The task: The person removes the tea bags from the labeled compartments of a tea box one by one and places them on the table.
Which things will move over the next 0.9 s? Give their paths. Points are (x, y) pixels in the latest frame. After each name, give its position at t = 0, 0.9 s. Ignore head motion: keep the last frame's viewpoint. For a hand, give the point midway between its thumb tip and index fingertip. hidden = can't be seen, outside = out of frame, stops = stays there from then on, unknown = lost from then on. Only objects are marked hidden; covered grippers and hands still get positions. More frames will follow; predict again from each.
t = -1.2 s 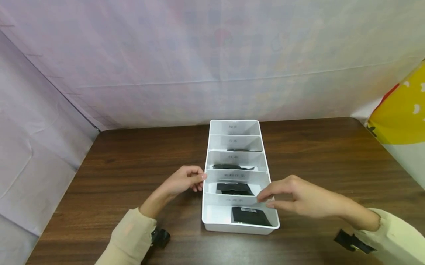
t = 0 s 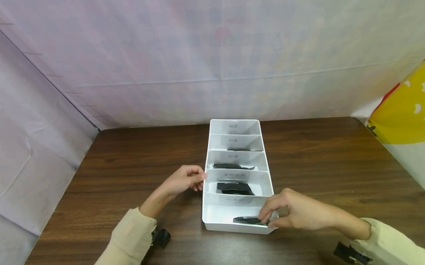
black tea bag with green label: (251, 220) (254, 205)
right hand: (269, 221) (270, 189)

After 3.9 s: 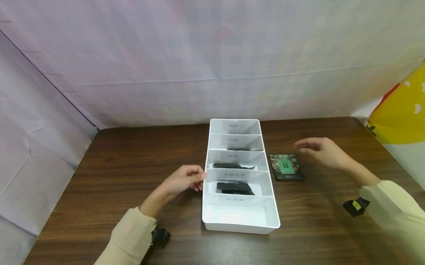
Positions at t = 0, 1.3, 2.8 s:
black tea bag with green label: (286, 167) (283, 161) (273, 136)
right hand: (301, 148) (293, 164) (281, 136)

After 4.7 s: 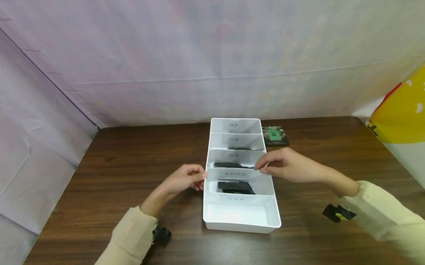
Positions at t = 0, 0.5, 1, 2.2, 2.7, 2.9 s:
white and black tea bag: (232, 185) (232, 185) (234, 184) (237, 177) (242, 165) (248, 158)
right hand: (263, 170) (257, 186) (258, 191) (260, 171) (268, 157) (274, 150)

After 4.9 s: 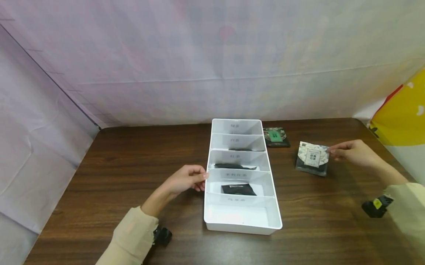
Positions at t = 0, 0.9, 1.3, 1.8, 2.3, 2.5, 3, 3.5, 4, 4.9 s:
white and black tea bag: (313, 158) (310, 161) (310, 162) (309, 159) (308, 151) (306, 147) (302, 139) stops
right hand: (333, 150) (324, 155) (316, 162) (312, 163) (312, 155) (312, 150) (308, 141) (306, 139) (308, 137) (303, 129)

